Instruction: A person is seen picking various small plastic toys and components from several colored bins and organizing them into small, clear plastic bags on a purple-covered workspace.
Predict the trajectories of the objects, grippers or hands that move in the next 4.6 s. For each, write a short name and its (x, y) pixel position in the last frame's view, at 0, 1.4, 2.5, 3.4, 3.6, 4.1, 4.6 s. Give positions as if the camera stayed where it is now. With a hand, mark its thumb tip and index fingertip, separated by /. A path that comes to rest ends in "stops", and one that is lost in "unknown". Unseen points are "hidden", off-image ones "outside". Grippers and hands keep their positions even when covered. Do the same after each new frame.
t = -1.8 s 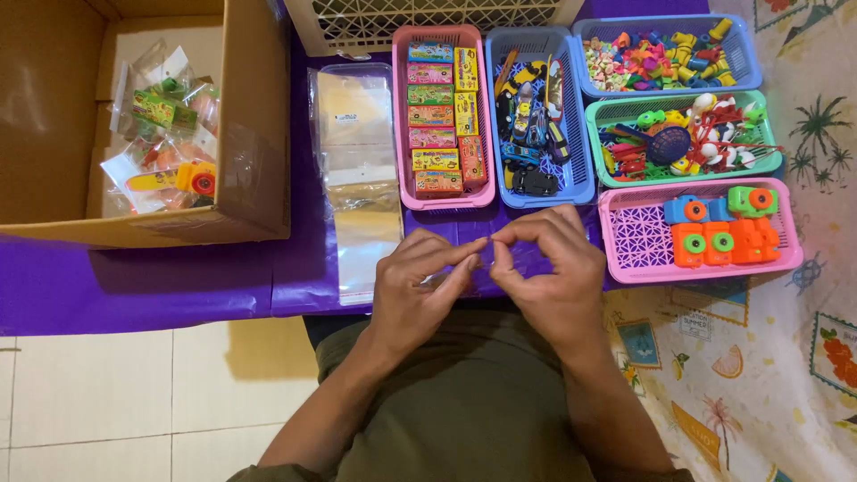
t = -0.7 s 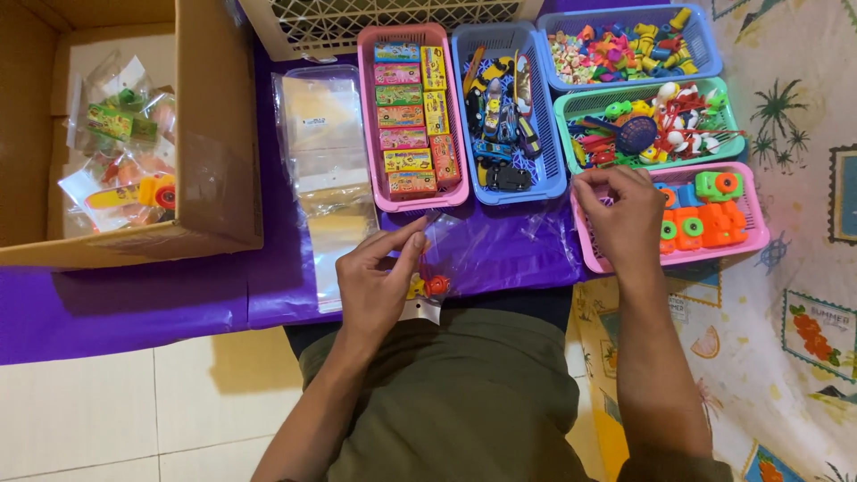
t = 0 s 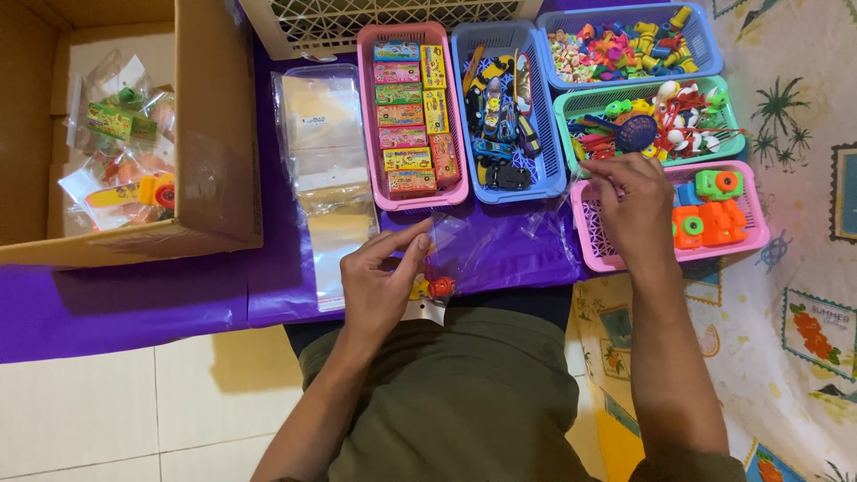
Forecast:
clear bag with yellow and red toys: (434, 274) (462, 285) (460, 293) stops
left hand: (423, 237)/(426, 219) (444, 252)/(440, 231) (439, 248)/(442, 231) (433, 244)/(443, 246) (431, 245)/(438, 247) (434, 252)/(433, 250) (441, 253)/(436, 250)
right hand: (598, 176)/(583, 163) (495, 251)/(492, 251) (477, 247)/(475, 237) (482, 248)/(472, 243) (484, 251)/(475, 248) (481, 254)/(477, 253) (478, 254)/(482, 259)

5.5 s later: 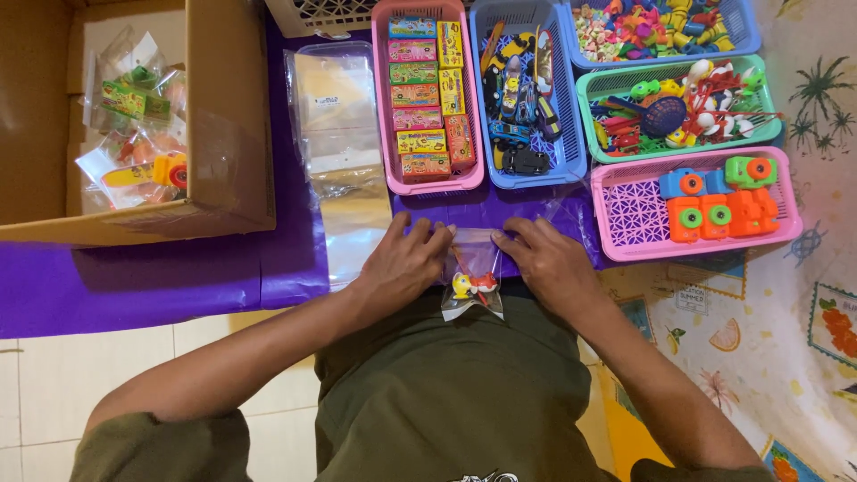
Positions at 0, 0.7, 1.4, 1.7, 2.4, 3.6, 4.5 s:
clear bag with yellow and red toys: (473, 278) (474, 278) (470, 280) (468, 287) (469, 279) (407, 260) (256, 184)
left hand: (441, 246)/(442, 240) (448, 253)/(459, 241) (466, 239)/(457, 226) (471, 243)/(466, 233) (456, 250)/(449, 198) (382, 270)/(378, 243) (258, 266)/(271, 260)
right hand: (517, 240)/(497, 242) (518, 249)/(502, 243) (499, 251)/(500, 240) (474, 248)/(477, 224) (493, 249)/(493, 228) (418, 263)/(415, 242) (183, 186)/(184, 179)

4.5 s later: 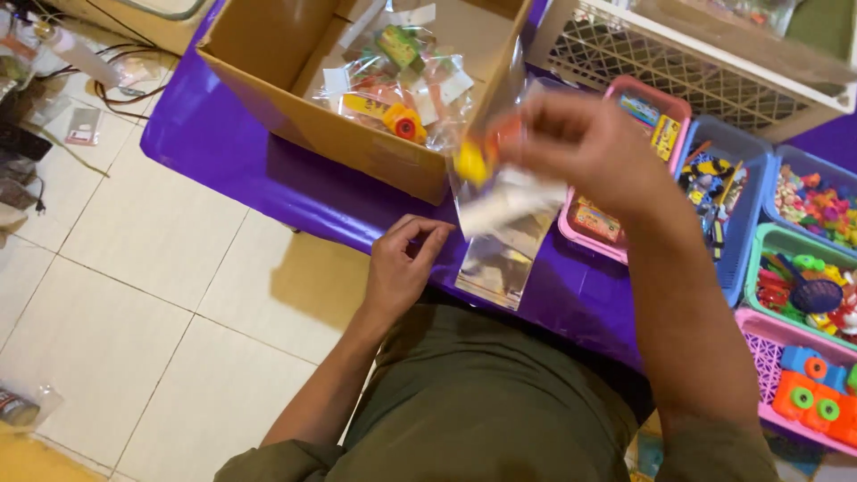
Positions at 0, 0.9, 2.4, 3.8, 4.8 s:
clear bag with yellow and red toys: (498, 167) (413, 28) stops
left hand: (444, 230)/(450, 230) (474, 240)/(477, 228) (497, 227)/(500, 219) (502, 261)/(507, 227) (513, 293)/(515, 268)
right hand: (500, 147)/(491, 140) (552, 278)/(545, 270) (524, 270)/(524, 263) (495, 289)/(496, 287) (527, 266)/(522, 258)

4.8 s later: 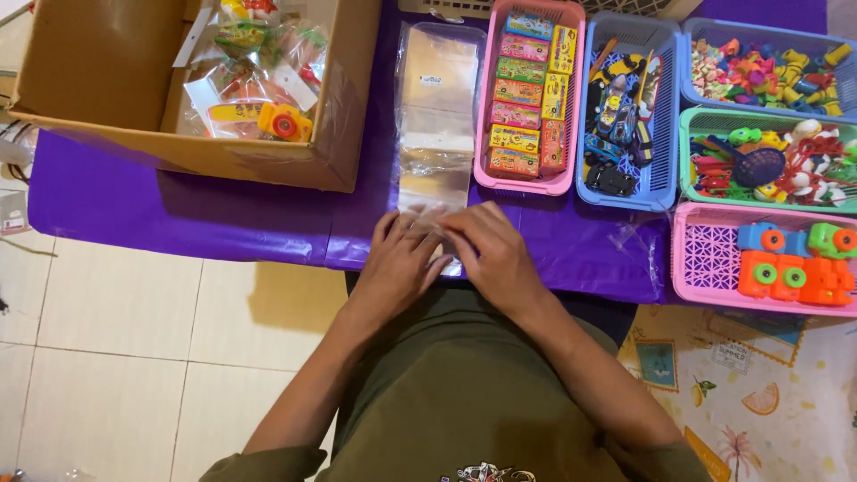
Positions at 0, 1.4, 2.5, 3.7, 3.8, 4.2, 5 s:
empty clear bag with white header: (437, 238) (537, 260) (535, 252) (569, 240) (560, 241) (523, 240) (517, 233)
second empty clear bag with white header: hidden hidden (435, 255) (463, 244) (448, 232) (420, 223) (358, 233)
left hand: (451, 257)/(446, 232) (484, 278)/(486, 190) (434, 232)/(437, 222) (469, 204)/(467, 203) (438, 204)/(438, 197) (382, 201)/(406, 194) (449, 243)/(462, 223)
right hand: (446, 230)/(436, 224) (588, 280)/(578, 283) (557, 253)/(552, 242) (646, 258)/(642, 238) (639, 254)/(634, 233) (579, 242)/(577, 226) (596, 249)/(579, 233)

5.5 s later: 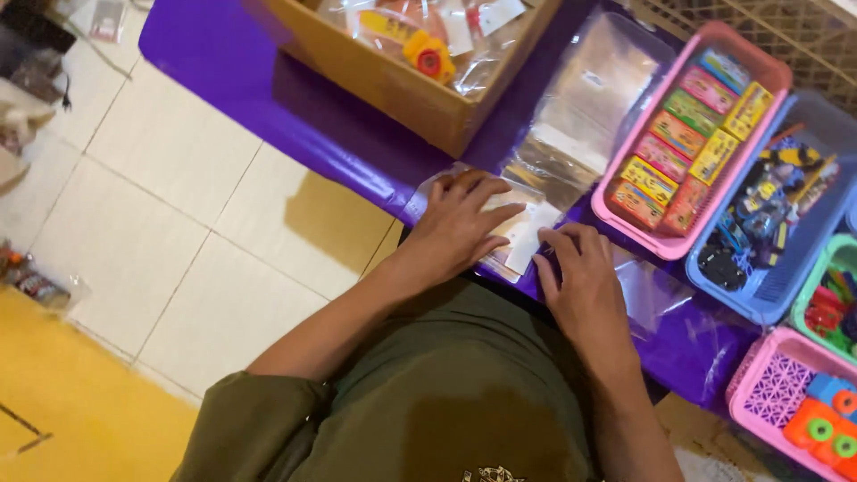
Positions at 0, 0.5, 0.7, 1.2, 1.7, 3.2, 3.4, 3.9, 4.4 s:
empty clear bag with white header: (596, 268) (592, 263) (606, 268) (594, 267) (628, 272) stops
blue toy strainer: hidden hidden hidden hidden hidden hidden outside (852, 310) (661, 315)
left hand: (503, 241)/(517, 212) (508, 236)/(531, 217) (528, 254)/(545, 229) (533, 253)/(547, 232) (536, 249)/(552, 227) (581, 259)/(600, 243) (580, 261)/(602, 247) (636, 282)/(658, 238) (628, 292)/(623, 304)
right hand: (538, 257)/(544, 233) (539, 250)/(548, 228) (550, 264)/(560, 239) (601, 294)/(616, 273) (662, 306)/(675, 303) outside outside outside (680, 350)/(697, 356)

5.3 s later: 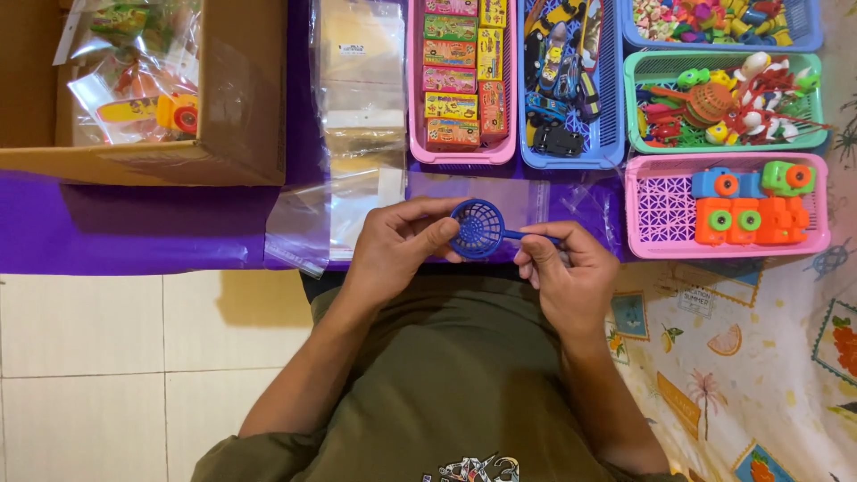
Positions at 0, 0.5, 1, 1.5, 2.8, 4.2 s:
blue toy strainer: (477, 229) (484, 229) (484, 231) (487, 230) (481, 247) (480, 246)
left hand: (460, 222)/(466, 199) (467, 236)/(473, 200) (460, 233)/(467, 209) (467, 235)/(472, 189) (465, 248)/(469, 210) (465, 263)/(467, 240)
right hand: (529, 232)/(525, 231) (530, 234)/(533, 228) (526, 232)/(534, 231) (531, 233)/(537, 229) (519, 246)/(535, 226) (546, 234)/(538, 224)

